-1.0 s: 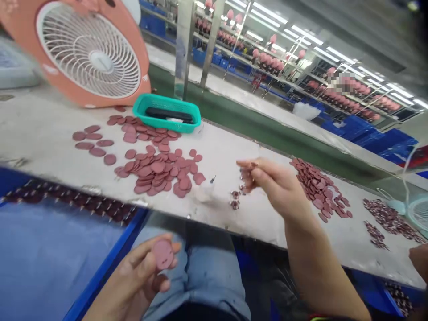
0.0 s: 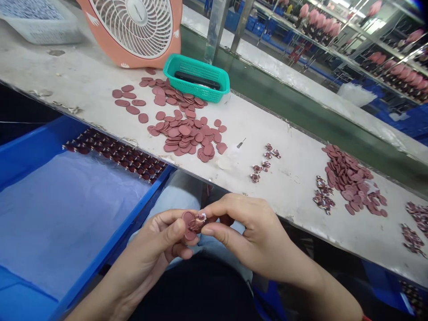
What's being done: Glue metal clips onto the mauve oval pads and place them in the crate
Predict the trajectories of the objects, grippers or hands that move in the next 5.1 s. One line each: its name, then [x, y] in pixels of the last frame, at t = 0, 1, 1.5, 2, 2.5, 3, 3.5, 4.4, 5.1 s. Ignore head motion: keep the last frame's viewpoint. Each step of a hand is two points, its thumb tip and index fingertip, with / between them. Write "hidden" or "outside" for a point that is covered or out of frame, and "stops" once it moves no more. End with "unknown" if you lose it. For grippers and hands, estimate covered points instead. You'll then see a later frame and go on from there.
mauve oval pad: [190, 225] [190, 223] [189, 220] [188, 218] [178, 218] [172, 218] [173, 215] [175, 211] [170, 194]
small metal clip: [199, 220] [194, 228] [192, 225] [190, 222] [182, 219] [174, 215] [172, 219] [175, 214] [172, 199]
left hand: [191, 216]/[196, 223] [191, 219]/[198, 226] [188, 216]/[196, 223] [188, 212]/[196, 216] [176, 210]/[177, 223] [165, 210]/[173, 220] [175, 213]/[176, 218] [178, 207]/[181, 210] [155, 192]/[177, 192]
right hand: [202, 227]/[196, 224] [200, 234]/[193, 229] [196, 230]/[192, 227] [195, 225]/[189, 223] [178, 246]/[180, 207] [177, 225]/[170, 209] [175, 223]/[169, 222] [179, 218]/[173, 213] [177, 201]/[170, 195]

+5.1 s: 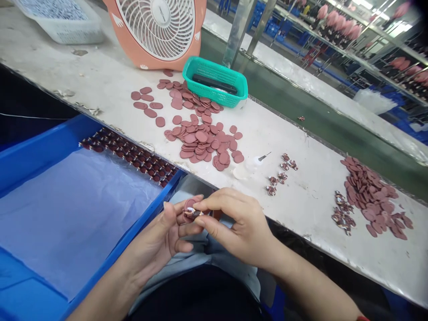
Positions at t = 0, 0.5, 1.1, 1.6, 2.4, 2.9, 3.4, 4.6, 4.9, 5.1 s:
mauve oval pad: [191, 208] [161, 189] [90, 163] [91, 154] [91, 151] hidden hidden hidden hidden hidden
translucent glue bottle: [247, 168] [247, 168] [247, 168] [247, 168] [247, 168] [247, 168] [223, 172] [280, 223] [276, 228] [275, 227]
small metal clip: [193, 213] [154, 204] [93, 161] hidden hidden hidden hidden hidden hidden hidden
mauve oval pad: [160, 122] [160, 122] [160, 122] [160, 122] [160, 122] [156, 122] [170, 177] [198, 207] [201, 209] [201, 210]
left hand: [176, 206]/[194, 203] [166, 206]/[159, 200] [94, 159]/[93, 163] [99, 152]/[93, 149] [99, 146]/[92, 142] [161, 154]/[165, 127] [166, 172]/[165, 168] [199, 204]/[202, 196] [207, 206]/[206, 199] [208, 208]/[205, 198]
right hand: [199, 218]/[192, 211] [165, 209]/[160, 200] [175, 226]/[167, 234] unknown

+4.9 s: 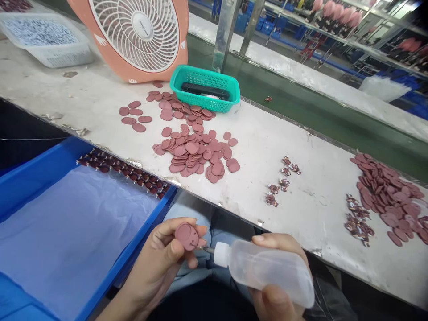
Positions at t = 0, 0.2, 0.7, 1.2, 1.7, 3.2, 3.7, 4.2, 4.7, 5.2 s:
translucent glue bottle: [267, 268] [265, 268] [265, 274] [264, 270] [268, 263] [257, 167] stops
mauve oval pad: [187, 236] [187, 237] [187, 241] [184, 241] [185, 243] hidden hidden hidden [194, 259] [198, 255]
small metal clip: hidden hidden hidden hidden hidden hidden [342, 127] [333, 140] [207, 269] [210, 271]
right hand: [273, 297]/[264, 242] [273, 291]/[260, 243] [269, 294]/[258, 246] [260, 287]/[258, 244] [274, 277]/[264, 238] [287, 156]/[286, 140] [334, 122]/[338, 120] [332, 136]/[316, 133] [211, 284]/[202, 272] [210, 281]/[203, 275]

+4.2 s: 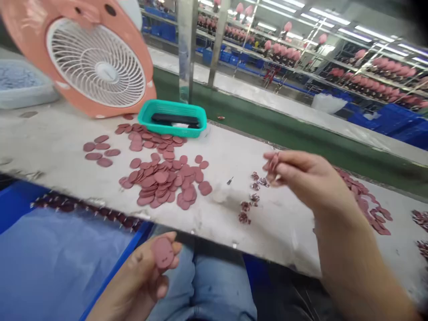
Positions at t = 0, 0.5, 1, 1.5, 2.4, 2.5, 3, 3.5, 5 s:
mauve oval pad: hidden outside outside outside outside outside outside [135, 310] [50, 225]
small metal clip: [274, 164] outside outside outside outside outside outside [142, 315] [60, 220]
right hand: [270, 162]/[262, 158] outside outside outside outside outside outside outside/[131, 306] [148, 276]/[137, 277]

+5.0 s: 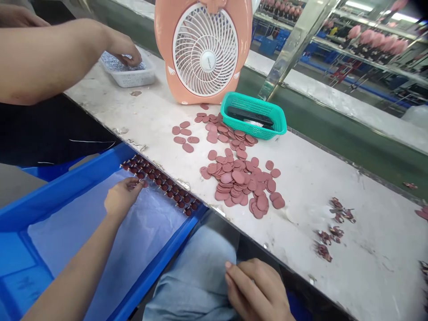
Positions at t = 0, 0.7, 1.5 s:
translucent glue bottle: [309, 214] [309, 214] [297, 261]
mauve oval pad: [205, 172] [205, 172] [221, 266]
left hand: [142, 182]/[139, 182] [144, 173]/[137, 170] [210, 249]/[220, 261]
right hand: [233, 272]/[225, 269] [279, 268]/[274, 265] [282, 266]/[275, 246]

